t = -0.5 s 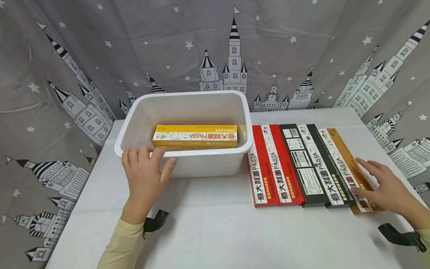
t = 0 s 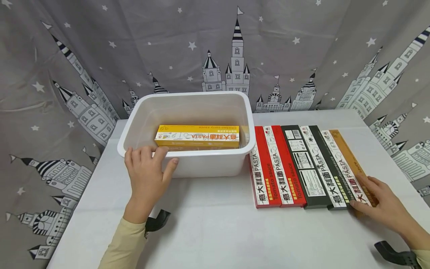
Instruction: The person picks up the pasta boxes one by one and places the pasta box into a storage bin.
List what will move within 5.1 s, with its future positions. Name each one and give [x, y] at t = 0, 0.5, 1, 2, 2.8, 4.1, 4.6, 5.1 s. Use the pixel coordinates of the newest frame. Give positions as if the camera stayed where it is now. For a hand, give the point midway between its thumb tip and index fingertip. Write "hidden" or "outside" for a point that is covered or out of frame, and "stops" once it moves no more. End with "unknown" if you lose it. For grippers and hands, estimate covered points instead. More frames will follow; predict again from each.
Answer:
orange-brown pasta box: [349, 167] [349, 167] [350, 167] [349, 159] [349, 159] [350, 158] stops
right hand: [345, 186] [346, 191] [346, 190] [349, 173] [347, 170] [345, 169] [346, 170] [350, 168]

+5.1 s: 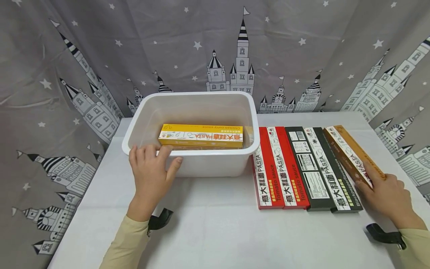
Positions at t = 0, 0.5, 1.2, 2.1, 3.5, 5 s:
orange-brown pasta box: [355, 158] [356, 134] [316, 104] [245, 88] [197, 118] [195, 122]
right hand: [354, 170] [355, 146] [321, 116] [259, 98] [196, 121] [193, 125]

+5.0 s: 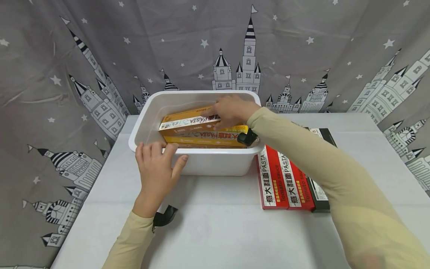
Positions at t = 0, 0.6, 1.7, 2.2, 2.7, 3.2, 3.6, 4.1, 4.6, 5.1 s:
black pasta box with white title stripe: [325, 139] [325, 139] [325, 139] [325, 139] [325, 139] [325, 139] [325, 139] [325, 139] [325, 139] [337, 167]
right hand: [198, 123] [200, 126] [205, 123] [203, 125] [205, 116] [239, 113] [275, 119] [311, 145] [323, 165] [324, 173]

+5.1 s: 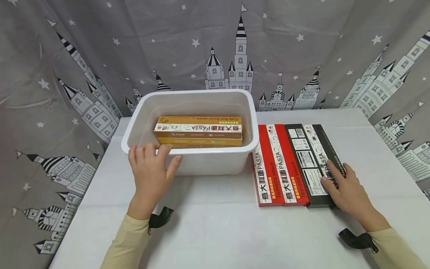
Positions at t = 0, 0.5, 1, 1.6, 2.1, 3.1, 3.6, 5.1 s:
black pasta box with white title stripe: [329, 163] [329, 163] [332, 159] [331, 155] [330, 155] [330, 155] [335, 150] [289, 92]
right hand: [317, 169] [318, 169] [323, 169] [324, 167] [324, 166] [325, 166] [330, 161] [297, 105]

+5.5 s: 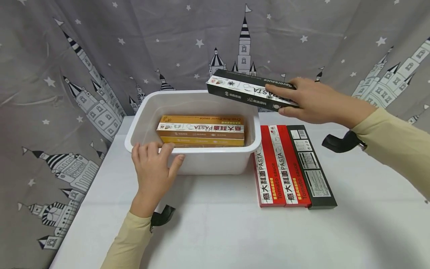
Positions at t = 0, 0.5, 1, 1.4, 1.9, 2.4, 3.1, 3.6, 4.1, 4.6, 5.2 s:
black pasta box with white title stripe: [255, 91] [221, 98] [200, 107] [195, 109] [193, 112] [193, 112] [196, 114] [197, 115] stops
right hand: [265, 101] [229, 105] [205, 112] [195, 114] [190, 117] [191, 117] [196, 119] [200, 119] [205, 118] [203, 118] [234, 105]

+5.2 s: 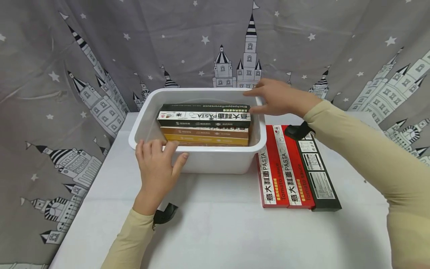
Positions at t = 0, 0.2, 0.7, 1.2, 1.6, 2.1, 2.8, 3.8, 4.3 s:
black pasta box with white label panels: [314, 166] [314, 166] [314, 166] [314, 166] [314, 166] [314, 165] [316, 164] [321, 155] [321, 155]
right hand: [239, 104] [256, 107] [290, 127] [305, 148] [306, 160] [303, 169] [303, 171] [316, 169] [316, 169]

